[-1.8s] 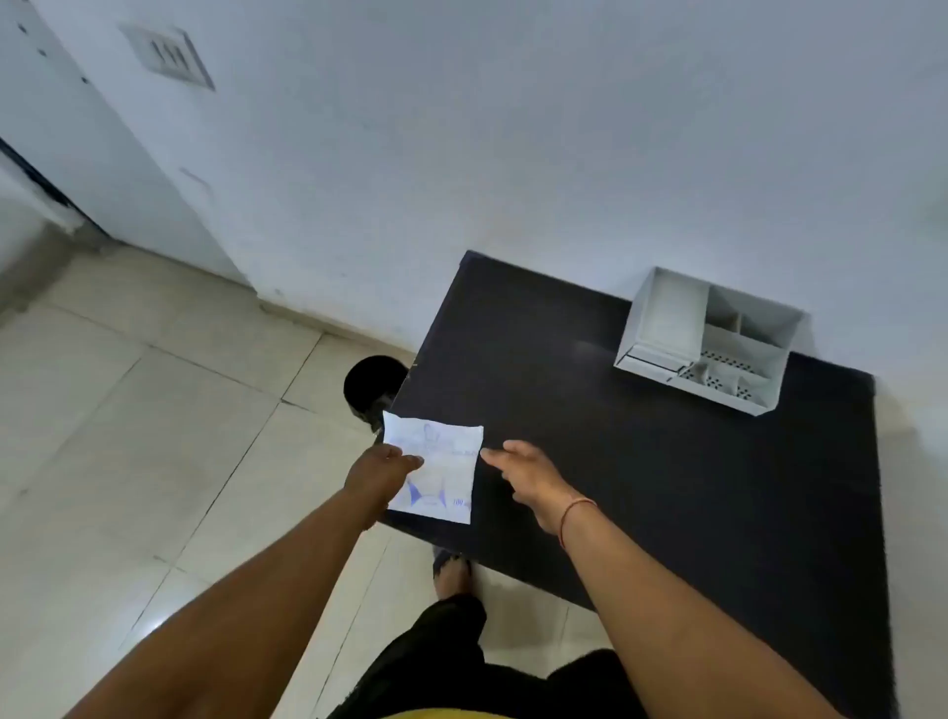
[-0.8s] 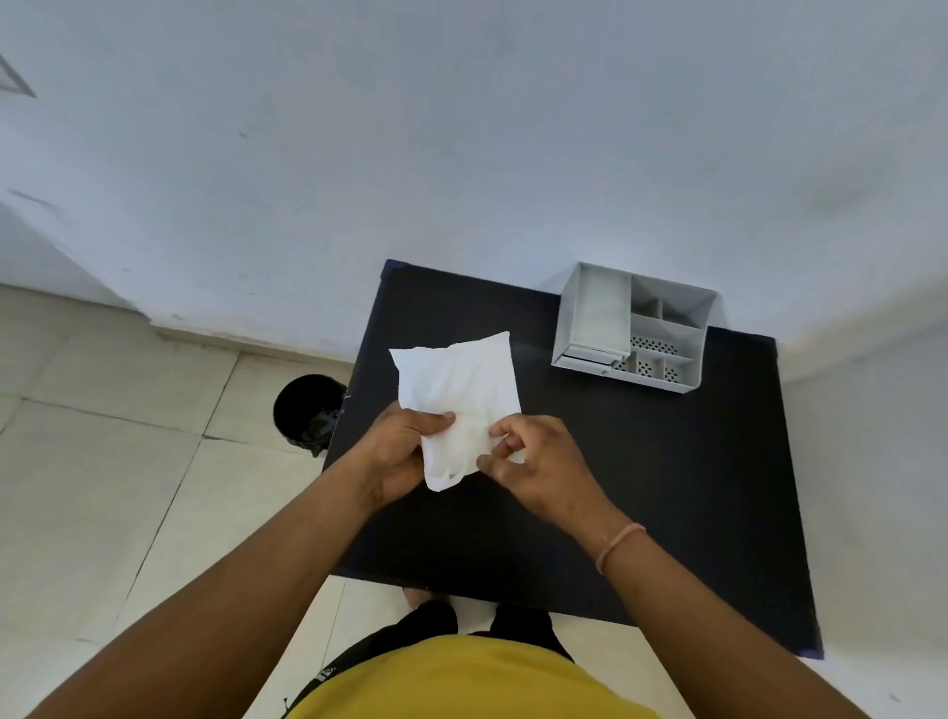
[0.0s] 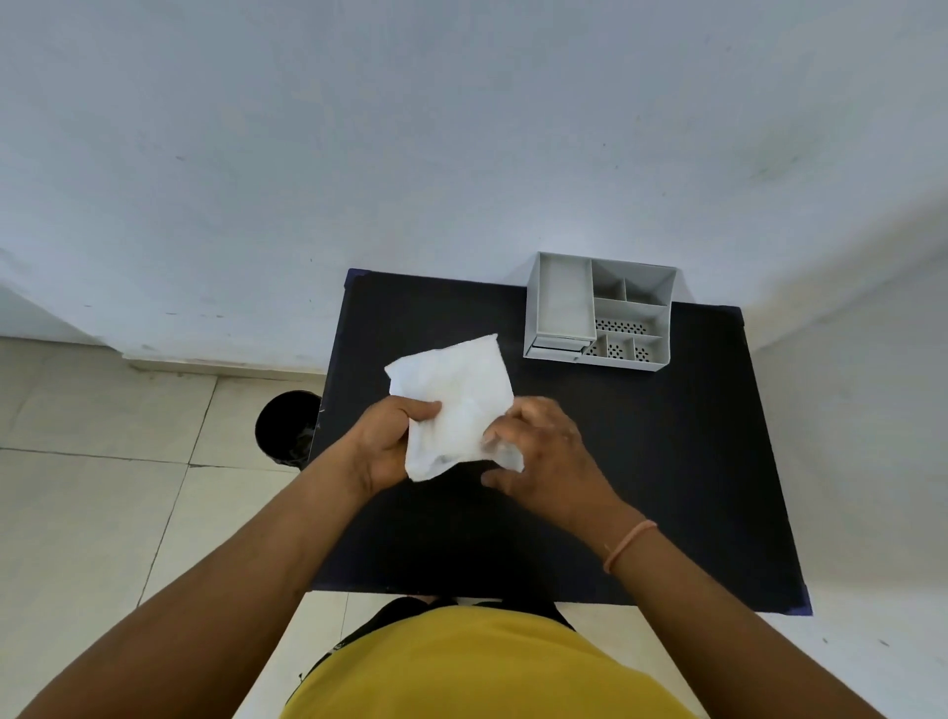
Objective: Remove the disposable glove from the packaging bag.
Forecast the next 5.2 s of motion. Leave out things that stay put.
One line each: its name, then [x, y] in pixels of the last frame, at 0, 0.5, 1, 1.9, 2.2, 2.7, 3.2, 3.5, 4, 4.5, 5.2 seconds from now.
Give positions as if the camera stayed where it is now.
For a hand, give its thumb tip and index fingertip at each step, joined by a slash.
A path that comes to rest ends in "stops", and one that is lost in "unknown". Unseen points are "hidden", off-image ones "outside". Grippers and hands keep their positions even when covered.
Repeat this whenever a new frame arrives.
white printed packaging bag: [456, 405] [506, 447] [514, 467] [513, 443] [510, 449] [497, 477] [527, 456] [500, 448] [483, 477] [480, 482] [388, 475]
left hand: [443, 407]/[449, 393] [499, 415]/[486, 392] [549, 434]/[530, 400] [489, 407]/[490, 413] [516, 435]/[514, 446] [488, 439]/[489, 454] [535, 459]/[530, 467] [459, 410]/[458, 414] [443, 474]/[459, 442] [426, 456]/[437, 455] [514, 426]/[542, 445]
right hand: [485, 479]/[489, 451] [501, 428]/[511, 413] [513, 451]/[526, 452] [534, 443]/[541, 450] [542, 465]/[542, 457] [496, 514]/[508, 442] [517, 494]/[518, 451] [528, 502]/[530, 441] [540, 481]/[522, 471] [533, 489]/[521, 486] [634, 472]/[616, 447]

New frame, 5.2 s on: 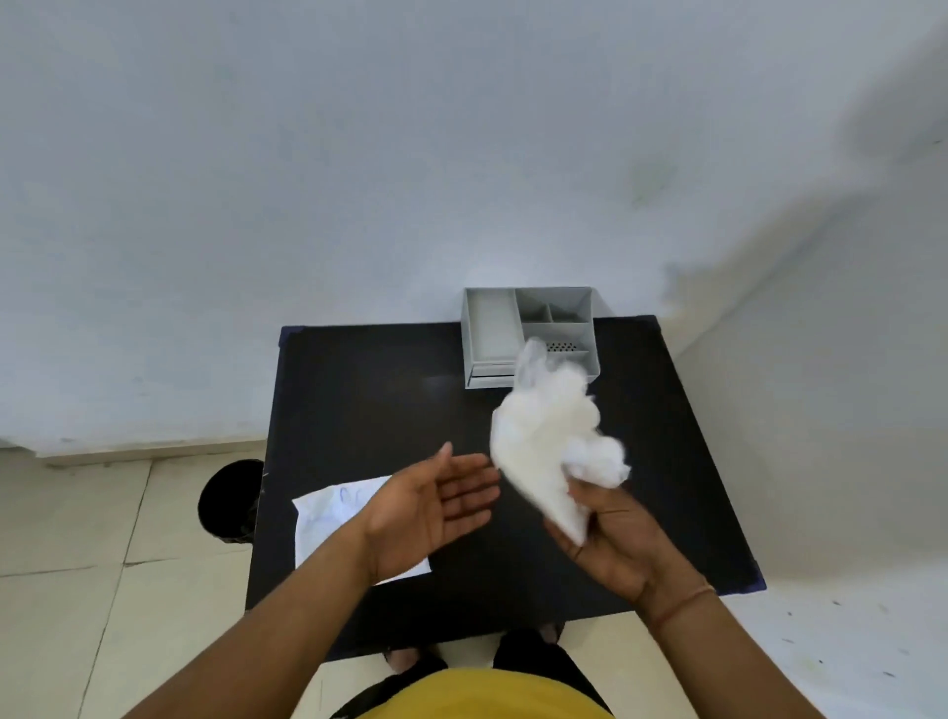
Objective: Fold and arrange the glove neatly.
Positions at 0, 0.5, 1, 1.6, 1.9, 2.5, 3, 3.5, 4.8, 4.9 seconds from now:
translucent white disposable glove: [551, 437] [567, 499] [619, 482] [647, 510] [640, 474] [659, 496] [648, 488] [635, 472] [579, 474] [568, 466]
left hand: [453, 453]/[485, 468] [551, 491]/[539, 452] [603, 484]/[602, 453] [631, 446]/[629, 420] [606, 417]/[610, 424] [650, 462]/[638, 446] [651, 466]/[627, 443] [632, 455]/[610, 438] [578, 457]/[560, 446] [567, 445]/[555, 435]
right hand: [566, 476]/[546, 456] [621, 462]/[593, 450] [679, 419]/[627, 429] [636, 478]/[615, 471] [647, 458]/[627, 440] [656, 427]/[631, 433] [662, 415]/[628, 423] [659, 440]/[627, 446] [637, 401]/[607, 386] [628, 433]/[601, 406]

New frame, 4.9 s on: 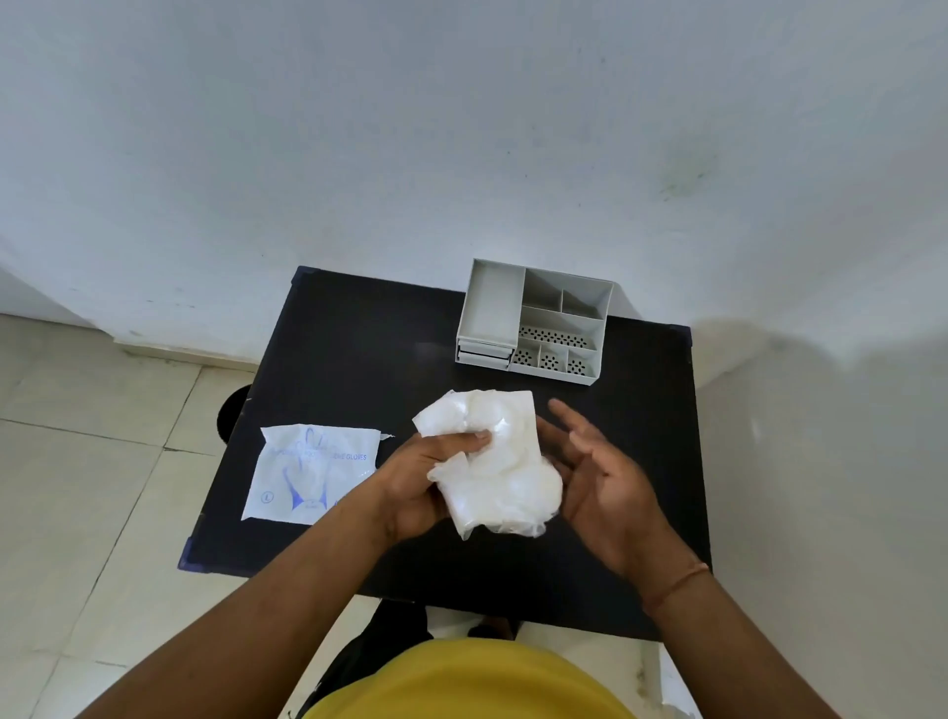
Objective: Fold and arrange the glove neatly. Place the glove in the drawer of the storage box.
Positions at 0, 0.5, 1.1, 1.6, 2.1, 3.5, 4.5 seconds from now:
translucent white disposable glove: [492, 463] [466, 438] [441, 418] [459, 438] [509, 433] [483, 387] [482, 375]
left hand: [489, 440]/[493, 428] [480, 416]/[486, 416] [431, 435]/[445, 387] [450, 457]/[470, 399] [483, 387]/[485, 375] [460, 352]/[471, 370] [457, 388]/[468, 357]
right hand: [556, 444]/[542, 409] [471, 442]/[472, 419] [503, 407]/[465, 396] [479, 404]/[459, 407] [517, 433]/[511, 421] [493, 372]/[488, 370] [497, 387]/[504, 362]

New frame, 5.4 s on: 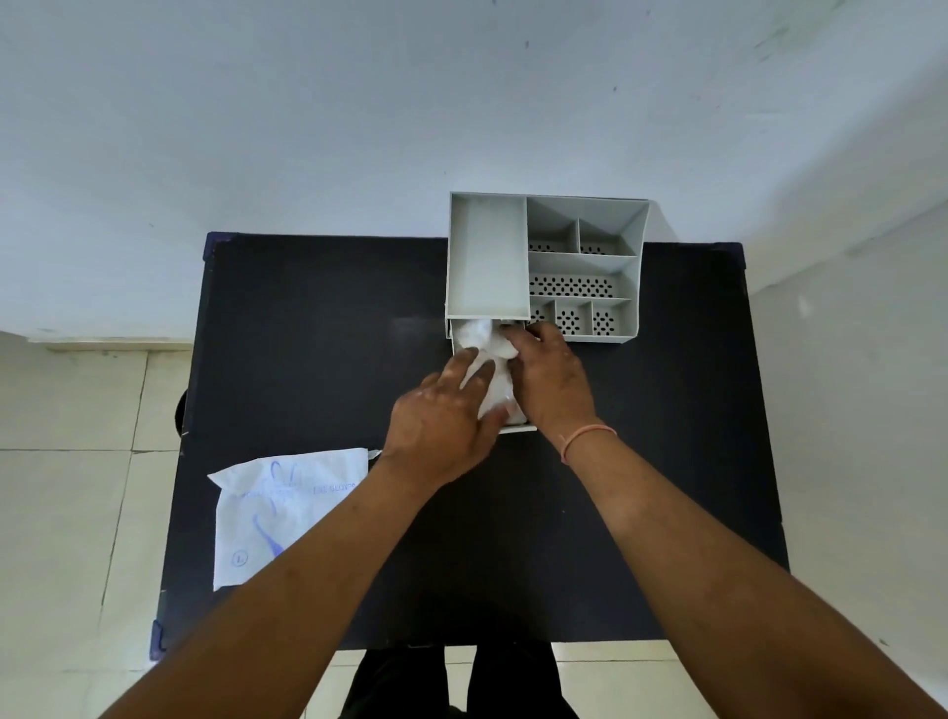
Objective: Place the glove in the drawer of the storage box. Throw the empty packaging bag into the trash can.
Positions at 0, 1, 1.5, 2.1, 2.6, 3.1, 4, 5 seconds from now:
white printed packaging bag: [281, 507] [281, 507] [281, 507] [281, 507] [281, 507] [281, 507] [293, 540] outside
translucent white disposable glove: [490, 368] [477, 348] [492, 334] [492, 334] hidden hidden hidden hidden
small grey storage box drawer: [495, 393] [487, 363] [492, 347] [491, 339] [487, 325] stops
left hand: [503, 416]/[486, 366] [465, 395]/[482, 350] [472, 362]/[468, 349] [463, 349]/[465, 328] [458, 341]/[463, 328] [354, 419]/[362, 411] [285, 558]/[278, 512] outside
right hand: [517, 362]/[503, 330] [511, 388]/[492, 331] [518, 359]/[521, 349] [520, 347]/[517, 331] [519, 349]/[523, 319] [427, 401]/[425, 383] [274, 510]/[263, 512] outside

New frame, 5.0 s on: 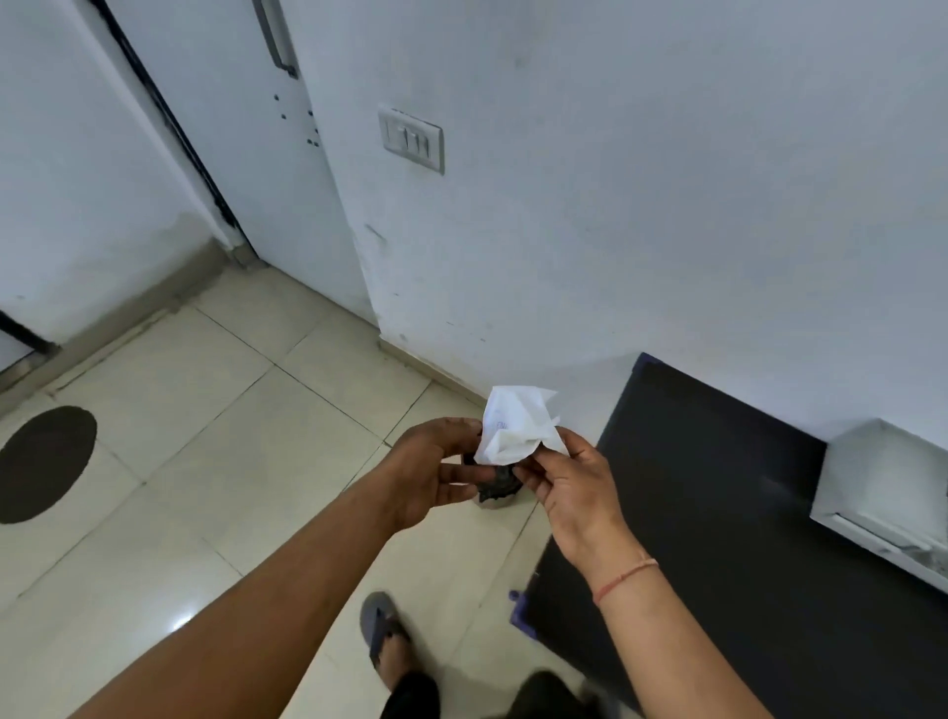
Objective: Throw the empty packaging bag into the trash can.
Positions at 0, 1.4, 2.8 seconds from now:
white printed packaging bag: [518, 424] [499, 453] [486, 446]
left hand: [470, 435]/[481, 432] [476, 417]/[479, 419] [599, 237]/[622, 175]
right hand: [526, 448]/[522, 428] [495, 455]/[500, 452] [700, 272]/[760, 209]

